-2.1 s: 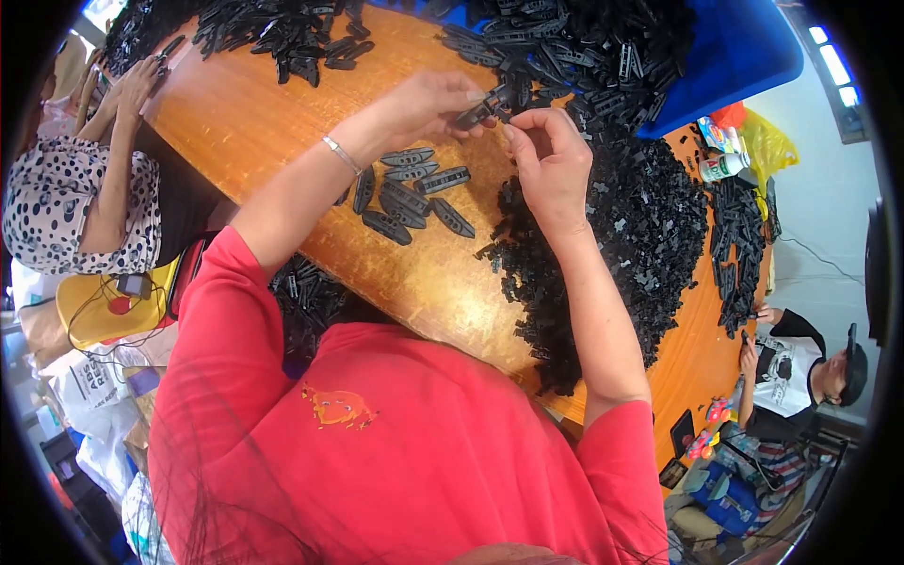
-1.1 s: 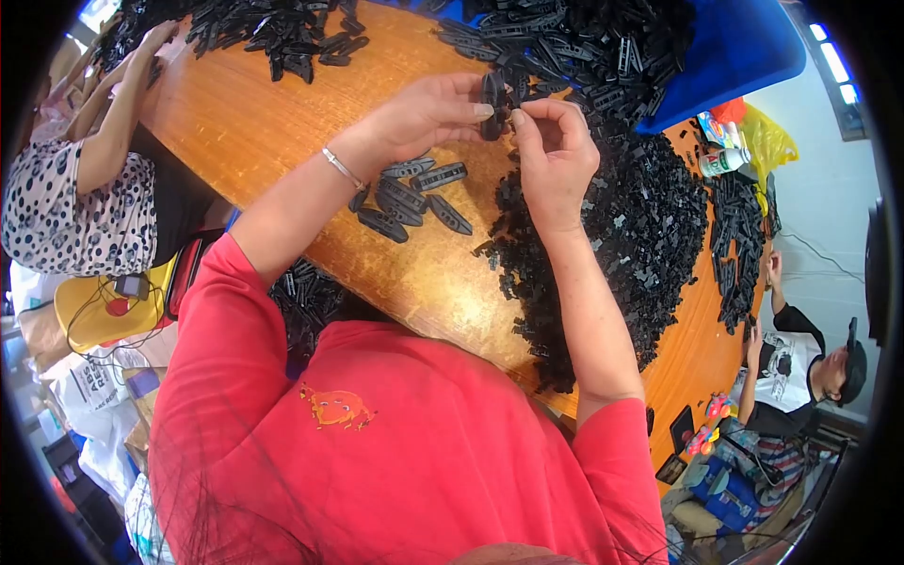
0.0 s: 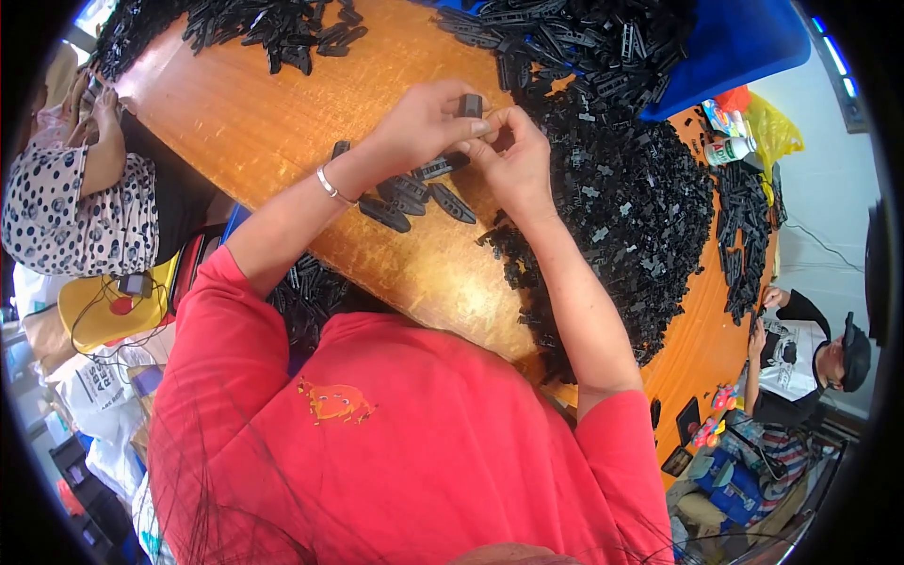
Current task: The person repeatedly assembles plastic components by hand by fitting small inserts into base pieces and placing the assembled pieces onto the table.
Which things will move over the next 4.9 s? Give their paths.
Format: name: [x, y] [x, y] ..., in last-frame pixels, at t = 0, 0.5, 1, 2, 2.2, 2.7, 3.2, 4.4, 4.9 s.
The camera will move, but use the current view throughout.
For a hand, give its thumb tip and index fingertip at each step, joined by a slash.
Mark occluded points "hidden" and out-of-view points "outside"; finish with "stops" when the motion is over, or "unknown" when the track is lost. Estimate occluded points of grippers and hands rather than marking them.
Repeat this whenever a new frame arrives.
black oblong plastic base piece: [470, 113] [398, 144] hidden hidden hidden hidden hidden hidden hidden
black oblong plastic base piece: hidden hidden [513, 69] [501, 89] [504, 91] [504, 96] [500, 100] [404, 114] [404, 114]
left hand: [484, 124]/[487, 112] [421, 122]/[420, 111] [497, 72]/[513, 64] [488, 83]/[508, 77] [492, 84]/[512, 77] [500, 102]/[520, 75] [503, 114]/[518, 80] [441, 86]/[447, 76] [475, 52]/[475, 40]
right hand: [455, 142]/[483, 137] [517, 165]/[523, 160] [496, 183]/[496, 174] [520, 111]/[532, 107] [518, 114]/[528, 109] [517, 104]/[526, 101] [504, 116]/[514, 116] [505, 167]/[504, 159] [496, 185]/[495, 172]

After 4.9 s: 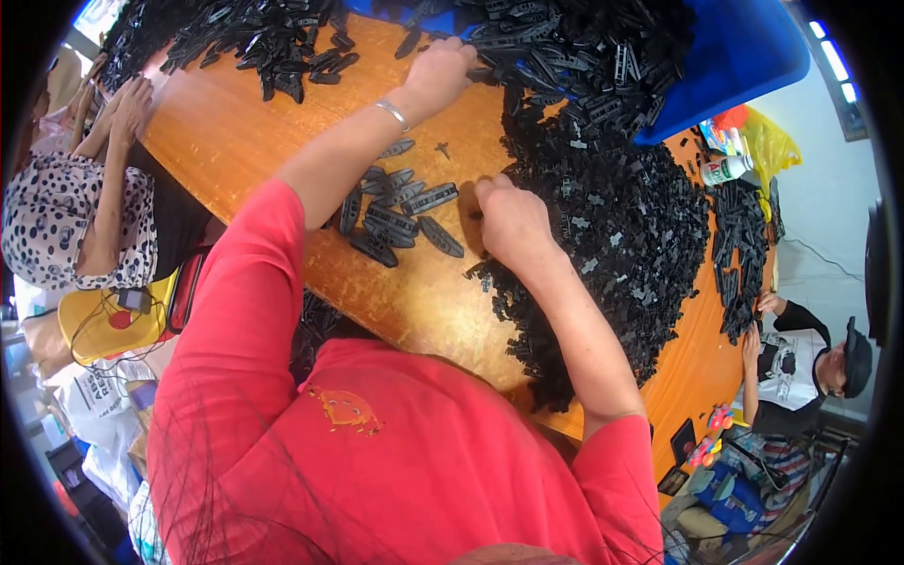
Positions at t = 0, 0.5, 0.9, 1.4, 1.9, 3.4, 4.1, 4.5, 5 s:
black oblong plastic base piece: [477, 72] [467, 102] [476, 126] [472, 134] [452, 162] hidden hidden hidden hidden
black oblong plastic base piece: hidden hidden hidden hidden hidden [462, 59] [467, 106] [469, 104] [474, 116]
small black plastic insert: hidden [482, 163] [490, 137] [474, 144] hidden hidden hidden hidden hidden
left hand: [468, 79]/[468, 66] [458, 99]/[458, 105] [461, 123]/[471, 124] [457, 111]/[479, 122] [464, 138]/[469, 148] [450, 63]/[451, 51] [451, 101]/[457, 105] [453, 95]/[466, 101] [466, 116]/[485, 96]
right hand: [487, 217]/[486, 204] [479, 181]/[499, 177] [498, 145]/[506, 139] [485, 159]/[491, 154] [484, 174]/[482, 170] [497, 164]/[494, 160] [490, 123]/[499, 120] stops

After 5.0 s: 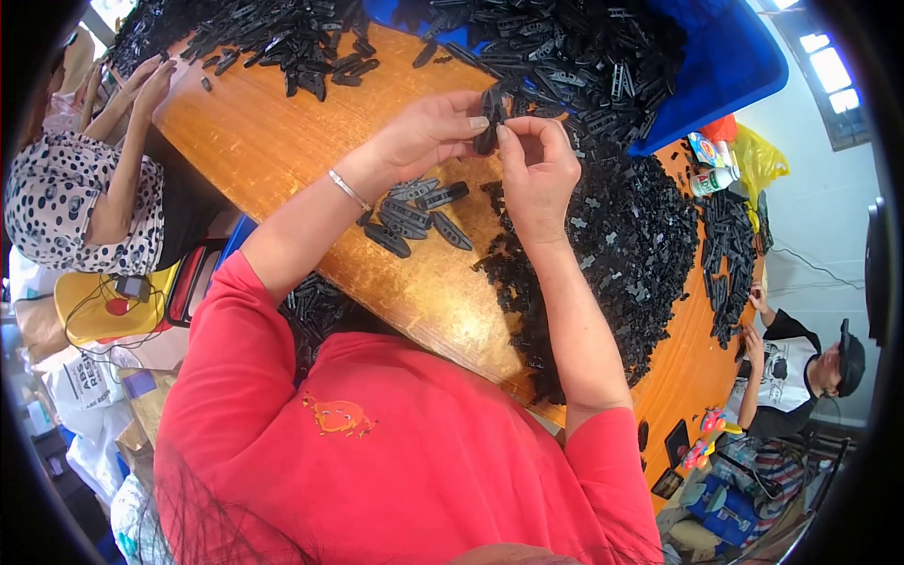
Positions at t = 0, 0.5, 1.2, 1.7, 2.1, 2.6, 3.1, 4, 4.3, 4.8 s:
black oblong plastic base piece: [489, 120] [484, 125] [444, 122] [371, 174] [365, 163] [365, 163] hidden hidden hidden hidden
black oblong plastic base piece: [425, 54] [425, 54] [425, 54] [425, 54] [432, 49] [434, 73] [455, 117] [445, 119] [450, 142] [442, 164]
small black plastic insert: hidden hidden [441, 58] [441, 58] [450, 47] [456, 103] [470, 116] [466, 139] [448, 147] hidden
left hand: [482, 119]/[498, 104] [485, 133]/[496, 115] [446, 129]/[453, 129] [376, 159]/[383, 145] [433, 57]/[425, 46] [428, 74]/[429, 80] [444, 117]/[457, 105] [438, 110]/[458, 103] [444, 114]/[468, 123] [453, 135]/[461, 151]
right hand: [503, 131]/[513, 129] [483, 147]/[495, 145] [428, 155]/[450, 159] [452, 97]/[458, 94] [453, 67]/[452, 63] [455, 117]/[465, 111] [473, 126]/[490, 128] [476, 155]/[482, 151] [473, 161]/[473, 151] [472, 169]/[471, 165]

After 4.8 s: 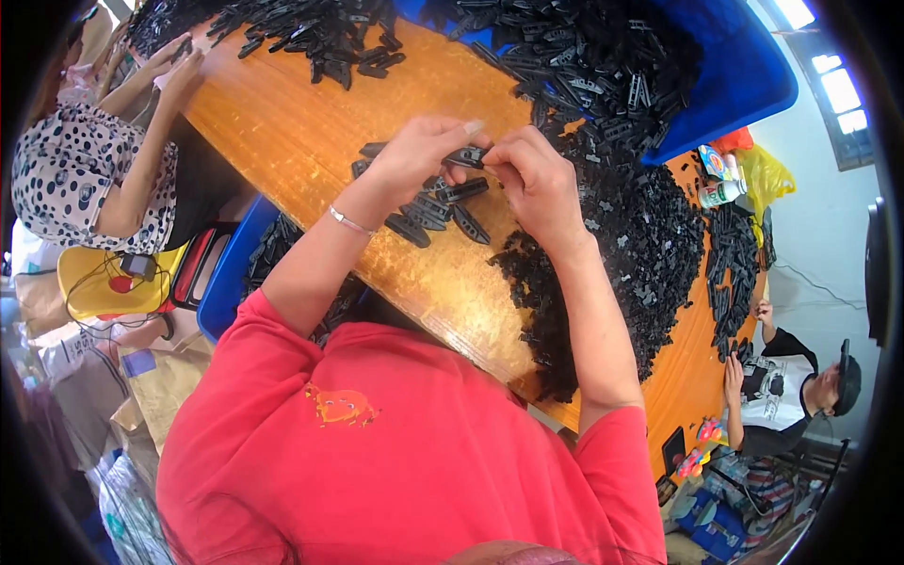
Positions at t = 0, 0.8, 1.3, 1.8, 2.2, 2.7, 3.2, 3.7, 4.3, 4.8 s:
black oblong plastic base piece: [468, 157] [403, 156] hidden hidden hidden hidden hidden hidden hidden hidden
black oblong plastic base piece: hidden hidden hidden hidden [501, 109] [525, 136] [510, 146] [418, 160] hidden hidden
small black plastic insert: hidden hidden hidden hidden [523, 147] [538, 133] hidden hidden hidden hidden
left hand: [479, 130]/[484, 146] [410, 162]/[418, 147] [458, 94]/[461, 86] [473, 60]/[478, 52] [495, 108]/[500, 103] [521, 144]/[530, 117] [516, 165]/[524, 137] [420, 170]/[434, 152] [509, 68]/[519, 47] [504, 111]/[503, 106]
right hand: [496, 164]/[496, 159] [525, 174]/[530, 165] [526, 194]/[523, 189] [519, 198]/[520, 190] [531, 158]/[539, 156] [541, 145]/[551, 143] [498, 169]/[520, 169] [509, 190]/[515, 186] [510, 188]/[507, 179] [512, 177]/[517, 170]

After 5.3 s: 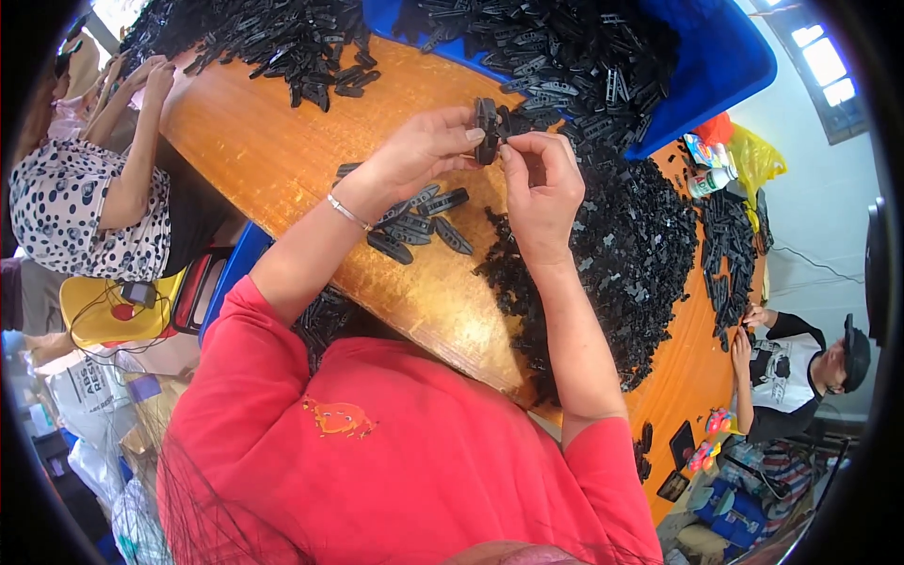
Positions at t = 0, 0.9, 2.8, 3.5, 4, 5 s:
black oblong plastic base piece: hidden hidden [484, 153] [472, 148] [462, 172] [373, 172]
small black plastic insert: hidden hidden [510, 155] [488, 161] hidden hidden
left hand: [479, 129]/[493, 124] [485, 161]/[488, 135] [480, 151]/[490, 130] [460, 134]/[480, 134] [469, 145]/[480, 159] [391, 175]/[392, 165]
right hand: [508, 150]/[515, 146] [485, 171]/[496, 167] [509, 168]/[521, 172] [496, 175]/[506, 172] [492, 182]/[495, 177] [505, 152]/[504, 150]

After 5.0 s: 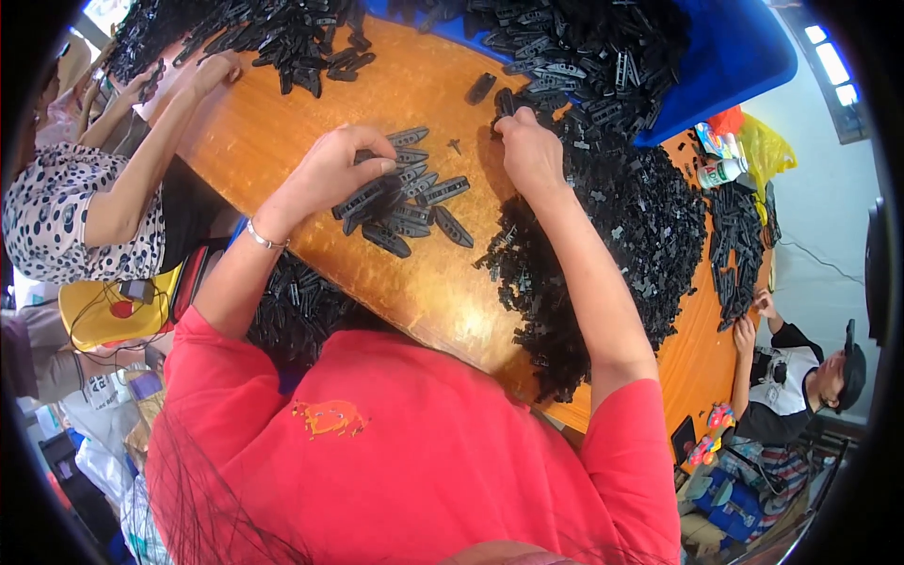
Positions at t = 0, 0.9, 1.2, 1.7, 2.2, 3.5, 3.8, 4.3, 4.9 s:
black oblong plastic base piece: [480, 89] [489, 92] [496, 121] [490, 138] [483, 143] hidden hidden hidden hidden
black oblong plastic base piece: hidden hidden hidden hidden hidden [510, 110] [508, 105] [511, 125] [513, 135]
small black plastic insert: hidden hidden hidden hidden hidden hidden [499, 160] [522, 139] [514, 147]
left hand: [386, 164]/[387, 152] [481, 94]/[486, 84] [481, 118]/[495, 94] [481, 135]/[500, 109] [492, 153]/[504, 125] [496, 104]/[510, 99] [497, 118]/[489, 107] [498, 121]/[500, 123] [498, 115]/[523, 120]
right hand: [508, 137]/[507, 134] [492, 168]/[508, 170] [517, 147]/[527, 144] [506, 147]/[519, 144] [486, 163]/[502, 158] [503, 164]/[504, 160] [503, 172]/[508, 166] [527, 151]/[536, 143] [526, 162]/[532, 158]

